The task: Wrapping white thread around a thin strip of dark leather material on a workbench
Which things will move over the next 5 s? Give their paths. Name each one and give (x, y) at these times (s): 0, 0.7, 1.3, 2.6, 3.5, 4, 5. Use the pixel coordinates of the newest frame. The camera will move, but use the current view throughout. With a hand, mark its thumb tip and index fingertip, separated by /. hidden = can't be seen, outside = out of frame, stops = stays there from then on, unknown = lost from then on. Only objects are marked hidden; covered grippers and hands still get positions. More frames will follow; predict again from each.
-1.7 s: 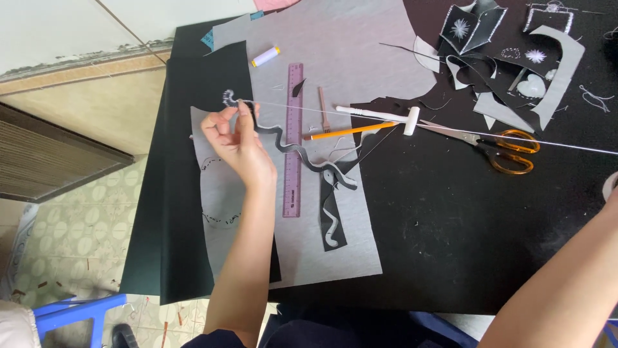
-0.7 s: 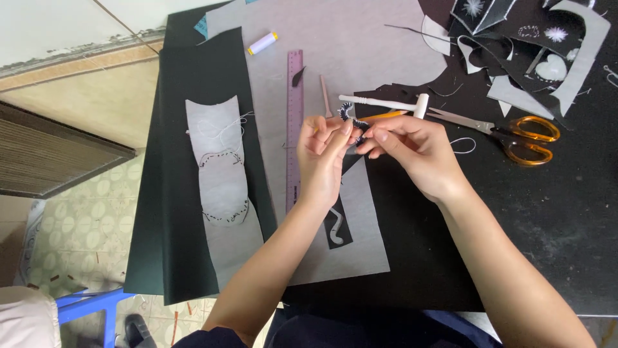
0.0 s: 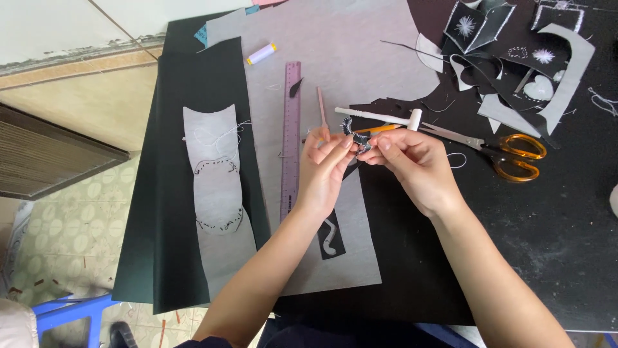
wavy black and grey leather strip: (360, 144) (360, 160) (347, 154) (323, 138) (341, 167) (354, 175) (303, 140)
needle with white thread: (379, 143) (373, 151) (366, 151) (401, 124) (360, 147) (378, 138) (360, 184)
left hand: (347, 140)/(329, 139) (333, 137)/(320, 138) (235, 124)/(225, 123) (318, 134)/(320, 134) (339, 146)/(353, 141) (335, 144)/(346, 142) (259, 124)/(259, 112)
right hand: (380, 141)/(368, 143) (374, 150)/(370, 152) (367, 157)/(362, 153) (460, 104)/(452, 105) (368, 160)/(356, 166) (418, 135)/(407, 140) (413, 197)/(415, 212)

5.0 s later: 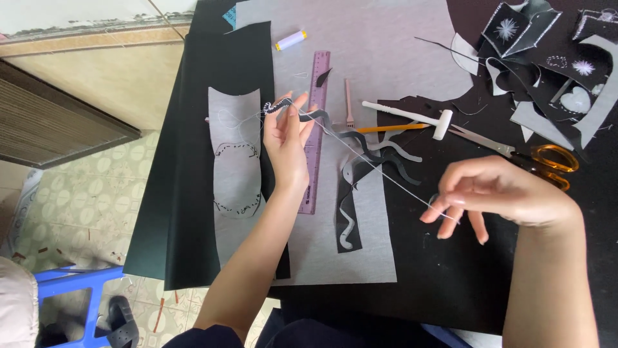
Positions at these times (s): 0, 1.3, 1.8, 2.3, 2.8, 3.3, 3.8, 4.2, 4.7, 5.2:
wavy black and grey leather strip: (333, 130) (344, 128) (368, 138) (366, 133) (375, 136) (382, 141) (383, 144) (383, 143) stops
needle with white thread: (391, 180) (454, 155) (373, 163) (391, 223) (409, 190) (402, 193) (394, 195) stops
left hand: (291, 109)/(291, 98) (303, 110)/(308, 100) (352, 133)/(355, 121) (331, 119)/(331, 104) (352, 123)/(357, 112) (361, 132)/(371, 123) (374, 141)/(373, 126) (372, 141)/(383, 130) (370, 135)/(381, 128) (377, 142)/(384, 131)
right hand: (447, 198)/(447, 213) (489, 111)/(485, 114) (385, 181)/(377, 189) (422, 167)/(414, 169) (422, 141)/(410, 131) (398, 153)/(394, 147) (394, 155)/(390, 150) (391, 157)/(388, 151) (390, 157)/(386, 151) (396, 154)/(391, 149)

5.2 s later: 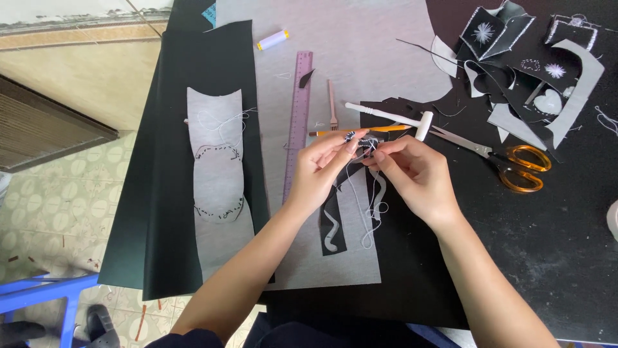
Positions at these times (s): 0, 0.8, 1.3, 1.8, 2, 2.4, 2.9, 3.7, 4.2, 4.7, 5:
left hand: (357, 144)/(365, 134) (355, 140)/(364, 131) (360, 145)/(361, 133) (354, 145)/(353, 139) (355, 141)/(352, 136) (355, 139)/(353, 133) (356, 141)/(356, 133) (360, 143)/(359, 132) (358, 145)/(358, 134) stops
right hand: (376, 156)/(372, 151) (372, 159)/(369, 157) (377, 155)/(372, 152) (379, 151)/(377, 149) (396, 140)/(388, 142) (384, 148)/(376, 146) (373, 155)/(366, 141) (379, 150)/(372, 142) stops

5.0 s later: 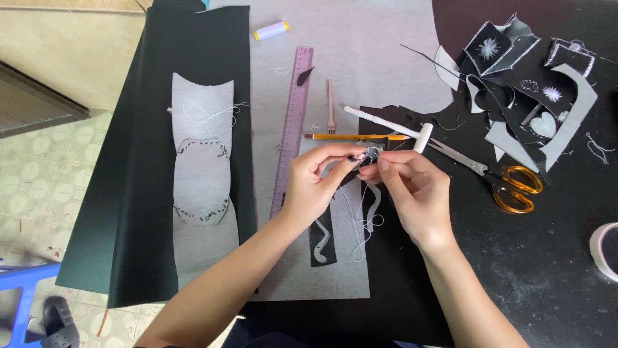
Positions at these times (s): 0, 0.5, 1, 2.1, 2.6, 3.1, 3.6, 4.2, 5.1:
wavy black and grey leather strip: (371, 156) (369, 155) (367, 156) (383, 168) (382, 171) (359, 152) (355, 156) (365, 147) (373, 151)
needle with white thread: (363, 213) (363, 213) (362, 213) (363, 224) (359, 227) (361, 224) (364, 210) (370, 209) (364, 209)
left hand: (358, 157)/(362, 148) (359, 155)/(359, 144) (360, 155)/(360, 145) (373, 175)/(381, 164) (377, 177)/(385, 166) (339, 149)/(341, 135) (352, 149)/(348, 142) (352, 150)/(344, 147) (362, 156)/(359, 144)

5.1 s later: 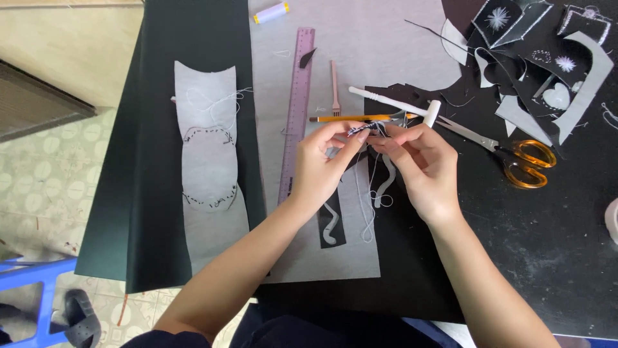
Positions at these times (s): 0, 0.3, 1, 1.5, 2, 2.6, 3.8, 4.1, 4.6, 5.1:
needle with white thread: (372, 189) (370, 189) (370, 189) (369, 189) (371, 189) (378, 190) (386, 192) stops
left hand: (368, 135)/(364, 123) (367, 135)/(365, 124) (364, 137)/(366, 127) (363, 139)/(369, 130) (364, 138)/(372, 130) (374, 137)/(370, 121) (371, 138)/(370, 134) stops

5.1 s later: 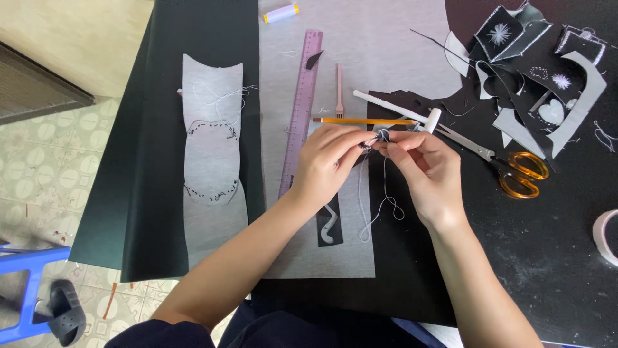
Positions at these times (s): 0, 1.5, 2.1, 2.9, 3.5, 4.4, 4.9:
left hand: (362, 139)/(373, 134) (366, 133)/(367, 123) (367, 133)/(367, 114) (382, 152)/(371, 119) (364, 133)/(355, 105) (370, 138)/(371, 125) (364, 138)/(372, 128)
right hand: (390, 145)/(390, 149) (421, 136)/(414, 135) (396, 141)/(390, 141) (390, 144)/(387, 147) (394, 139)/(391, 141) (392, 144)/(391, 148) (392, 144)/(389, 148)

